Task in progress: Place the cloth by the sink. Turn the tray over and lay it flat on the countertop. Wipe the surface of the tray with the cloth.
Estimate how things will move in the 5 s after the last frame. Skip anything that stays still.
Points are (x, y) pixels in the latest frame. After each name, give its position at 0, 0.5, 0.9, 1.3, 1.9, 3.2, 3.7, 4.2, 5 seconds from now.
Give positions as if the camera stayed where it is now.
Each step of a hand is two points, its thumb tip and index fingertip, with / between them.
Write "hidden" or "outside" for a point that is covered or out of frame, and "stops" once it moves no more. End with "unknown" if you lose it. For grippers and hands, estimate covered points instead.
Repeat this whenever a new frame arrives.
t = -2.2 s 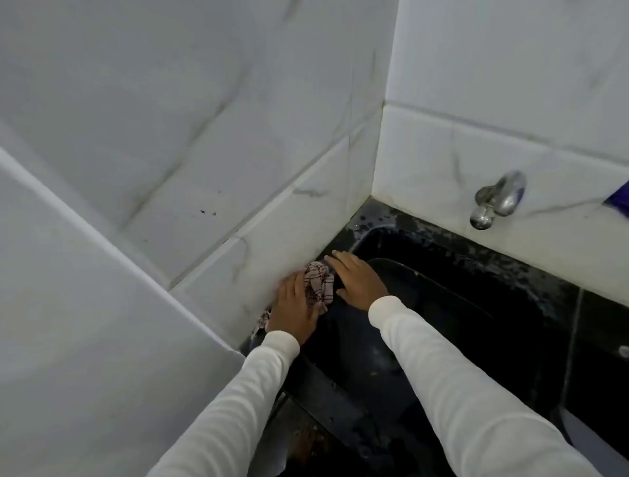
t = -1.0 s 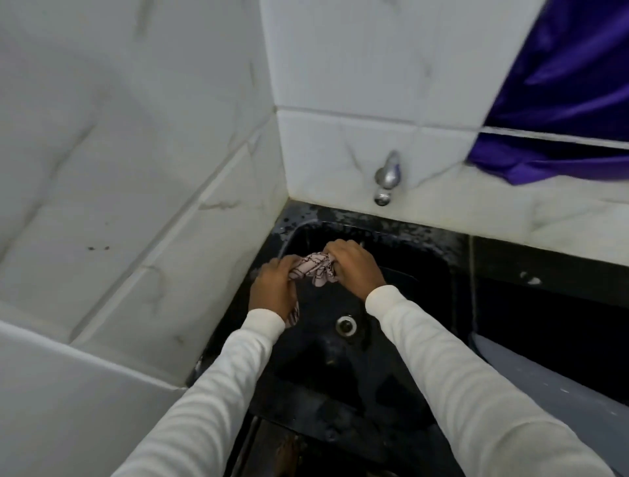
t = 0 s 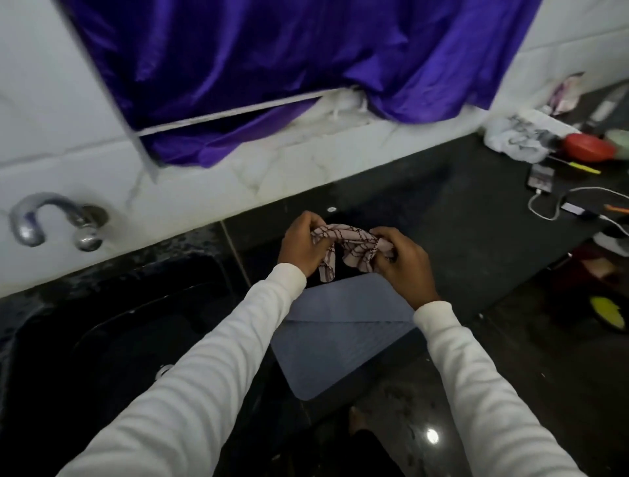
pink checkered cloth: (352, 244) (453, 234) (443, 256) (436, 244) (440, 251) (440, 251) (440, 251) (423, 251) (292, 256)
gray ribbed silicone tray: (339, 329) (339, 329) (339, 329) (339, 329) (351, 322) (342, 301) (339, 300) (339, 303) (343, 297)
left hand: (328, 238)/(323, 230) (422, 229)/(429, 221) (424, 246)/(419, 244) (408, 246)/(399, 236) (259, 314)/(269, 298) (252, 281)/(250, 273) (258, 289)/(252, 279) stops
right hand: (380, 254)/(374, 232) (464, 250)/(464, 234) (448, 283)/(447, 260) (440, 264)/(444, 249) (399, 271)/(387, 272) (386, 239)/(387, 238) (383, 242)/(383, 233) (425, 270)/(419, 244) (292, 261)/(280, 247)

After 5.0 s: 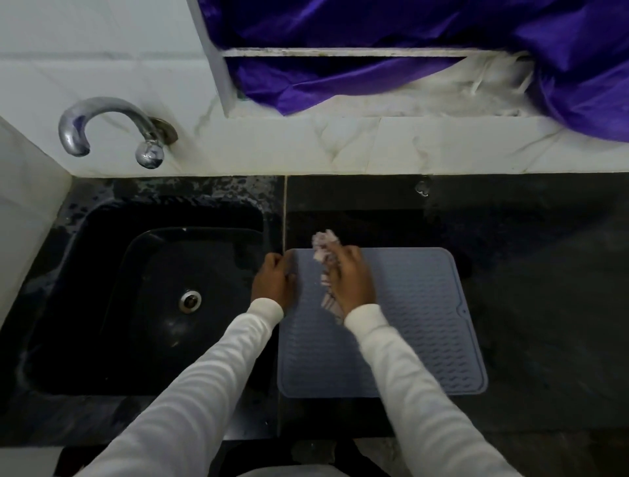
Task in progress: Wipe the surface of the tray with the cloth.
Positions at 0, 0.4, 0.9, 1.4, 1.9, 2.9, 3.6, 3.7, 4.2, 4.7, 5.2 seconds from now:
pink checkered cloth: (328, 269) (295, 260) (371, 253) (446, 251) (308, 268) (443, 263) (306, 272) (312, 271) (437, 269) (421, 261) (301, 272)
left hand: (293, 275)/(290, 255) (289, 289)/(292, 262) (292, 285)/(289, 254) (291, 283)/(288, 252) (298, 285)/(294, 258) (292, 280)/(290, 254) (296, 283)/(291, 256) (295, 284)/(290, 256) (290, 286)/(291, 256) (291, 282)/(290, 254) (289, 279)/(288, 253)
right hand: (334, 262)/(329, 242) (300, 274)/(302, 251) (373, 266)/(370, 252) (447, 265)/(449, 252) (305, 275)/(307, 251) (443, 261)/(449, 255) (306, 280)/(307, 260) (313, 278)/(317, 257) (439, 271)/(439, 257) (420, 262)/(424, 246) (304, 279)/(304, 263)

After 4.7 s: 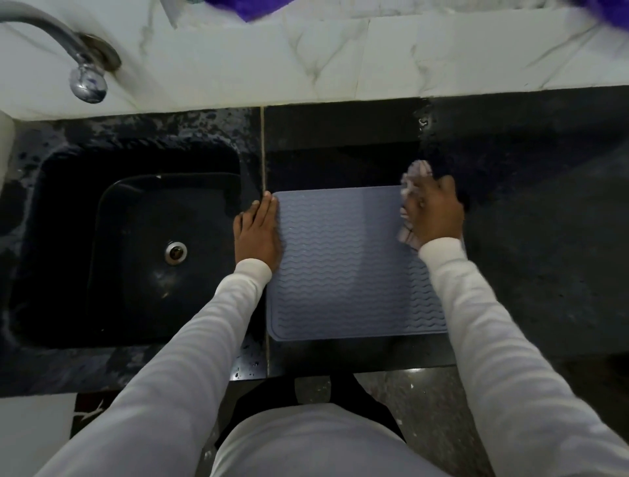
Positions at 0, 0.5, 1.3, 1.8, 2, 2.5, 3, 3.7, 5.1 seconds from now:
pink checkered cloth: (412, 199) (283, 218) (450, 212) (337, 210) (278, 215) (322, 206) (434, 205) (287, 229) (416, 217)
right hand: (412, 200)/(418, 183) (286, 224)/(286, 208) (448, 214)/(453, 207) (337, 209)/(333, 193) (277, 221)/(278, 200) (327, 206)/(329, 196) (438, 201)/(445, 195) (286, 246)/(286, 219) (415, 205)/(422, 188)

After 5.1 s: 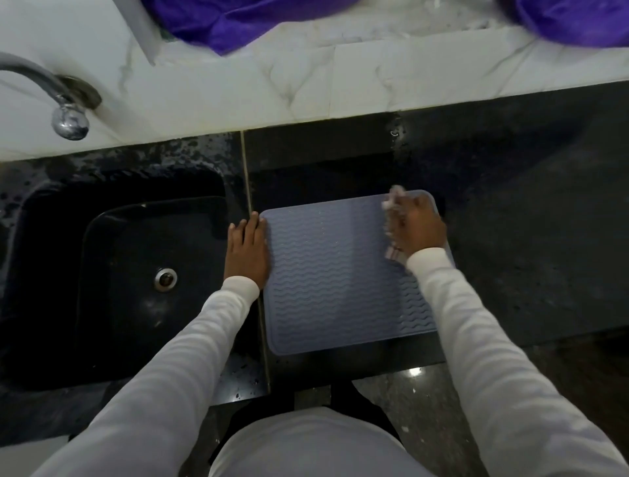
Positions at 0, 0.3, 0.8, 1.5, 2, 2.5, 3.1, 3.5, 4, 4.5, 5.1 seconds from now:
pink checkered cloth: (396, 222) (280, 234) (337, 226) (427, 222) (284, 248) (374, 242) (442, 238) (301, 247) (300, 252) (384, 244) (451, 243)
right hand: (394, 211)/(399, 194) (277, 234)/(277, 216) (334, 228)/(335, 210) (422, 217)/(425, 207) (278, 246)/(282, 226) (369, 242)/(368, 225) (438, 231)/(441, 218) (297, 240)/(295, 224) (297, 252)/(294, 237) (382, 244)/(377, 228) (445, 237)/(446, 222)

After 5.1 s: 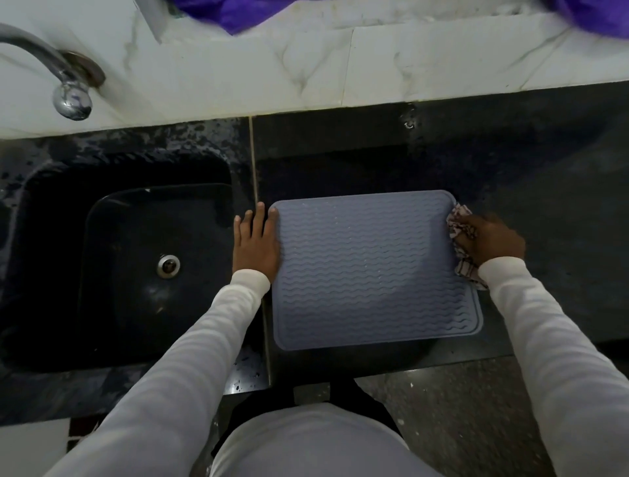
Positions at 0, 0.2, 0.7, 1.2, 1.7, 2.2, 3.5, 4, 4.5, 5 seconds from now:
pink checkered cloth: (463, 243) (452, 241) (292, 252) (360, 249) (460, 249) (357, 254) (417, 254) (469, 252) (368, 255) (308, 265)
left hand: (272, 236)/(270, 208) (272, 235)/(269, 208) (279, 240)/(269, 209) (273, 233)/(271, 209) (276, 237)/(273, 210) (279, 245)/(272, 215) (277, 244)/(271, 216) (277, 244)/(271, 216) (280, 249)/(272, 221) (279, 251)/(272, 223)
right hand: (457, 237)/(458, 221) (445, 229)/(452, 218) (286, 253)/(285, 236) (357, 250)/(353, 235) (454, 235)/(458, 227) (355, 245)/(351, 227) (415, 248)/(414, 232) (460, 242)/(465, 228) (363, 246)/(361, 233) (302, 263)/(301, 250)

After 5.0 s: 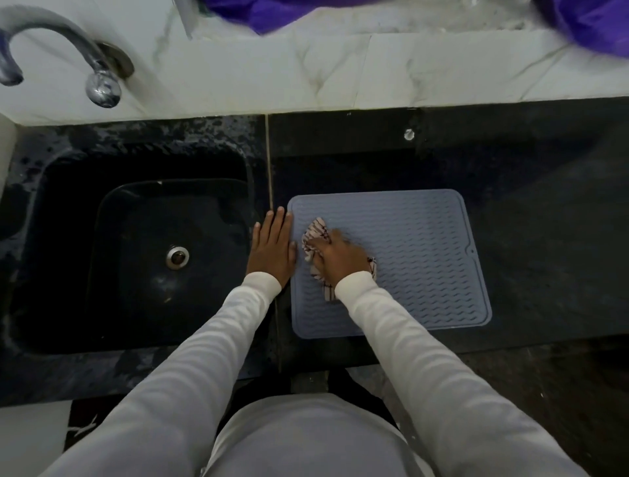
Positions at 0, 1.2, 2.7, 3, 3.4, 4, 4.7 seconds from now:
pink checkered cloth: (320, 256) (477, 254) (446, 261) (483, 259) (434, 250) (341, 264) (440, 263)
left hand: (292, 241)/(286, 215) (298, 240)/(293, 214) (297, 248)/(293, 223) (298, 247)/(294, 222) (302, 248)/(295, 221) (304, 253)/(295, 223) (305, 252)/(295, 222)
right hand: (315, 254)/(313, 241) (473, 240)/(476, 230) (438, 251)/(441, 236) (475, 243)/(481, 236) (428, 239)/(431, 225) (337, 262)/(335, 247) (432, 250)/(436, 239)

